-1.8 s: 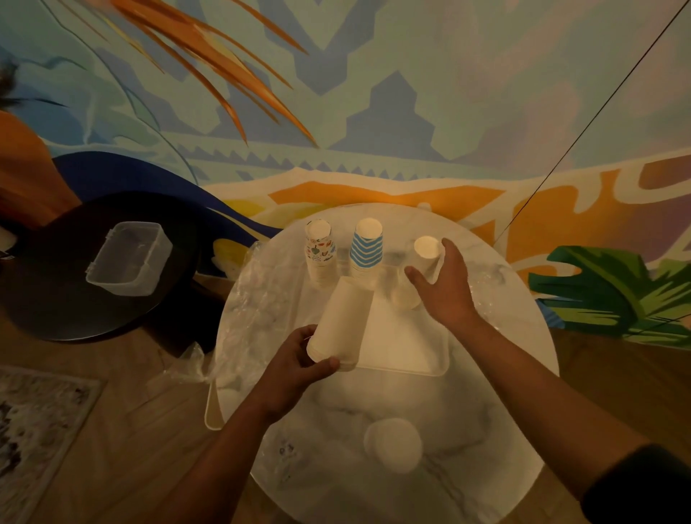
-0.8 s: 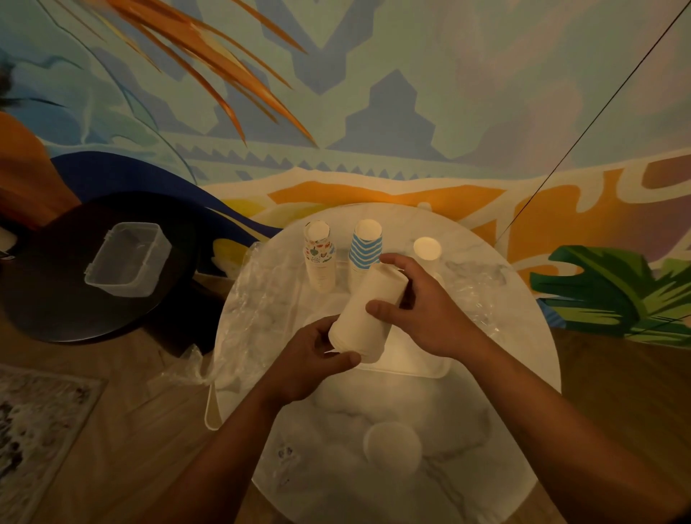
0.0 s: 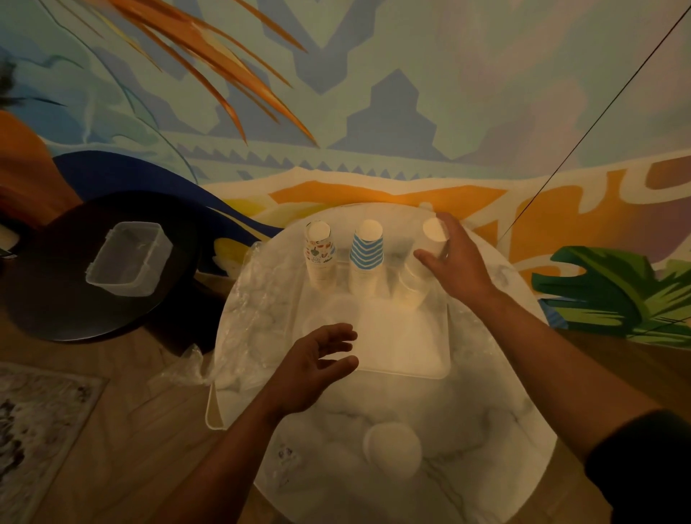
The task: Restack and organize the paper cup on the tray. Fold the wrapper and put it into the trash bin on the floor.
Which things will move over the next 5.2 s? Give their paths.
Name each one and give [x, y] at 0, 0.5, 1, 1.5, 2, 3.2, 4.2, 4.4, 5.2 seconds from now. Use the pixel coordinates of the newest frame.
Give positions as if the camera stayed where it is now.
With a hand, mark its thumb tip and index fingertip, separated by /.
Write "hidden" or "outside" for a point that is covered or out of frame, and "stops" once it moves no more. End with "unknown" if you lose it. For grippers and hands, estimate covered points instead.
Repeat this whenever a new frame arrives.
translucent plastic cup lid: [394, 449] [394, 449] [394, 449] [394, 449] [393, 444] [392, 441] [391, 417] [378, 398] [350, 359]
left hand: [353, 359]/[350, 326] [354, 366]/[351, 333] [355, 388]/[354, 359] [380, 448]/[374, 414] [377, 439]/[376, 414] [370, 429]/[373, 415] [375, 406]/[375, 390] [363, 384]/[366, 369] [338, 355]/[338, 343]
right hand: [416, 254]/[439, 217] [419, 262]/[439, 226] [422, 302]/[427, 273] [396, 448]/[402, 404] [396, 440]/[399, 412] [407, 424]/[401, 427] [406, 397]/[402, 390] [400, 389]/[389, 381] [362, 361]/[364, 363]

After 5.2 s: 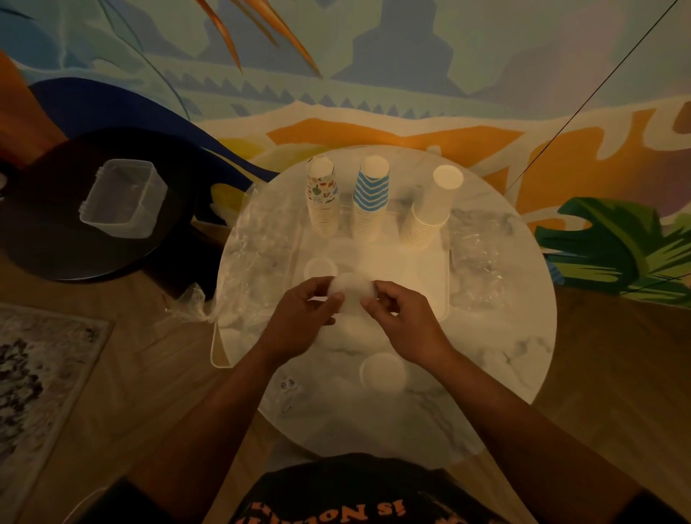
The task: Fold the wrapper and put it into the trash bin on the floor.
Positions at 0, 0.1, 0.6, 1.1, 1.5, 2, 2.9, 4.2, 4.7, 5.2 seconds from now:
translucent plastic cup lid: [352, 293] [346, 299] [330, 289] [320, 272] [320, 267] [320, 268] [324, 262] stops
translucent plastic cup lid: [383, 374] [383, 374] [383, 374] [383, 374] [383, 374] [383, 374] [383, 374] [386, 372] [385, 364] [382, 339]
left hand: [340, 291]/[340, 280] [335, 293]/[334, 276] [317, 287]/[313, 273] [308, 266]/[302, 258] [309, 261]/[304, 254] [312, 260]/[306, 255] [305, 260]/[300, 258] [377, 365]/[372, 356] [374, 357]/[370, 347] [370, 329]/[369, 323]
right hand: [363, 297]/[365, 300] [357, 298]/[366, 312] [340, 283]/[348, 297] [327, 264]/[334, 262] [327, 260]/[335, 262] [325, 258]/[332, 258] [353, 256]/[348, 259] [399, 366]/[401, 354] [398, 359]/[400, 349] [397, 329]/[395, 320]

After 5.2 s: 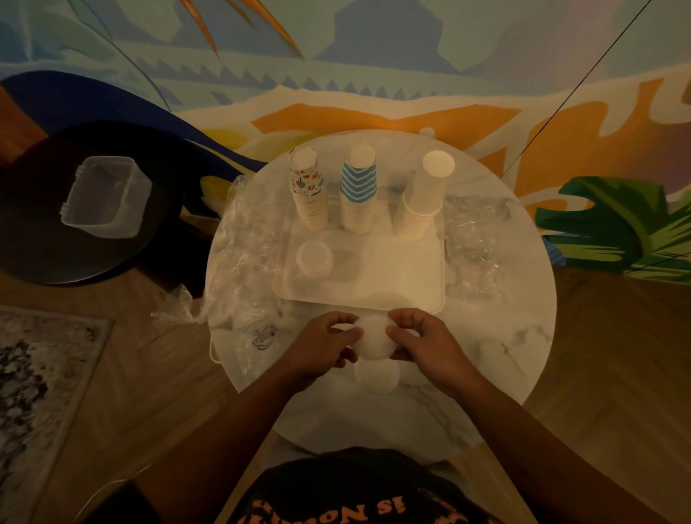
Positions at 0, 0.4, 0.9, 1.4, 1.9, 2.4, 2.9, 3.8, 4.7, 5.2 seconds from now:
translucent plastic cup lid: [374, 336] [349, 318] [329, 277] [315, 256] [313, 256] [310, 254] [317, 230] [319, 254] stops
left hand: [360, 328]/[360, 321] [336, 304]/[344, 307] [314, 278]/[311, 268] [299, 250]/[295, 250] [298, 248]/[293, 246] [291, 247]/[291, 245] [286, 236]/[287, 232] [306, 258]/[302, 239] [301, 259]/[300, 248] [301, 254]/[299, 249]
right hand: [388, 327]/[386, 317] [359, 330]/[355, 307] [338, 272]/[342, 258] [323, 243]/[330, 241] [319, 246]/[327, 243] [322, 242]/[324, 242] [334, 222]/[330, 220] [339, 242]/[339, 237] [332, 277]/[329, 266] [320, 271]/[322, 238]

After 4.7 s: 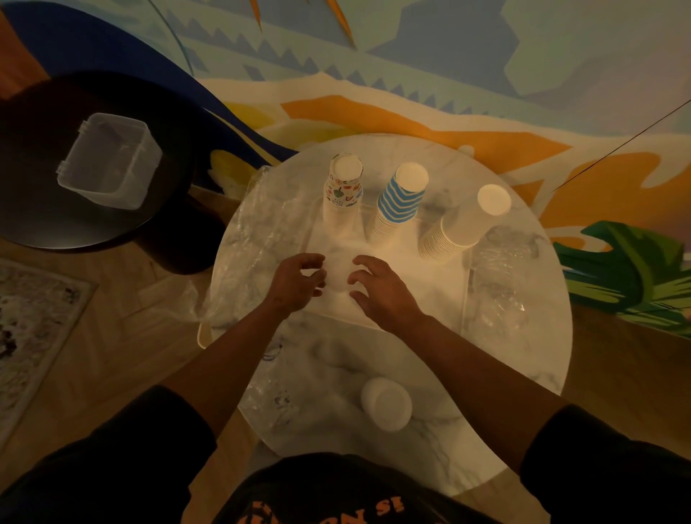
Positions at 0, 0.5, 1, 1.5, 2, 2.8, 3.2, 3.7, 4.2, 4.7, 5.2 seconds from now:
translucent plastic cup lid: [387, 404] [387, 404] [387, 404] [387, 404] [387, 404] [389, 398] [387, 397] [390, 393] [384, 362] [348, 286] [337, 269]
left hand: [322, 270]/[322, 257] [323, 266]/[321, 258] [318, 261]/[320, 254] [315, 266]/[313, 262] [362, 356]/[359, 348] [383, 395]/[377, 378] [381, 397]/[374, 381] [381, 392]/[376, 376] [368, 360]/[370, 342] [327, 284]/[326, 269] [320, 265]/[319, 256]
right hand: [353, 296]/[351, 284] [342, 288]/[349, 252] [333, 288]/[348, 252] [361, 291]/[367, 270] [408, 371]/[411, 350] [403, 400]/[409, 390] [403, 398]/[406, 392] [403, 394]/[406, 391] [398, 360]/[402, 353] [366, 296]/[370, 284] [353, 272]/[355, 263]

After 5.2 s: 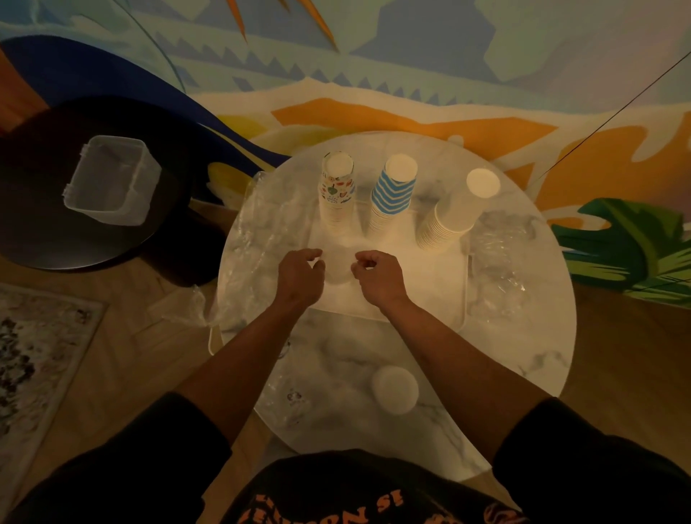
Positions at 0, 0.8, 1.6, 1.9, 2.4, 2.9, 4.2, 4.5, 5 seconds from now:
translucent plastic cup lid: [396, 390] [396, 390] [396, 390] [396, 390] [397, 390] [399, 390] [349, 283] [336, 265] [335, 264]
left hand: [321, 262]/[319, 253] [315, 258]/[321, 249] [339, 294]/[341, 286] [376, 360]/[373, 349] [388, 392]/[379, 378] [389, 391]/[380, 379] [330, 283]/[329, 273] [317, 263]/[318, 253] [316, 264]/[317, 254]
right hand: [353, 266]/[355, 257] [353, 267]/[354, 263] [397, 299]/[395, 292] [419, 355]/[419, 346] [405, 393]/[416, 381] [410, 391]/[417, 384] [366, 284]/[368, 275] [352, 262]/[354, 255] [350, 263]/[352, 256]

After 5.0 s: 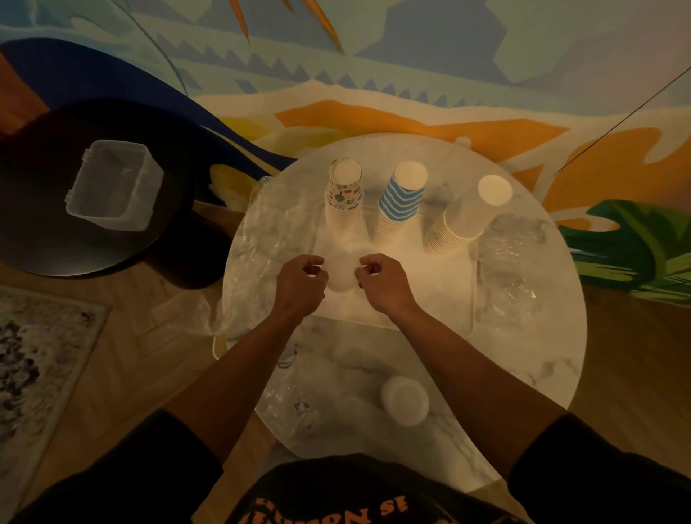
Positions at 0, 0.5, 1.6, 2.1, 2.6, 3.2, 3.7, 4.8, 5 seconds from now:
translucent plastic cup lid: [406, 401] [406, 401] [410, 399] [409, 396] [406, 401] [407, 385] [369, 322] [341, 269] [341, 269]
left hand: [322, 272]/[324, 262] [337, 295]/[335, 289] [400, 399]/[391, 386] [399, 395]/[391, 381] [398, 402]/[392, 389] [392, 378]/[391, 370] [351, 322]/[347, 306] [323, 268]/[318, 257] [322, 268]/[318, 257]
right hand: [357, 270]/[359, 263] [395, 290]/[394, 283] [420, 399]/[422, 385] [419, 396]/[425, 384] [418, 400]/[423, 399] [418, 385]/[420, 373] [383, 319]/[386, 303] [355, 268]/[359, 257] [355, 268]/[359, 257]

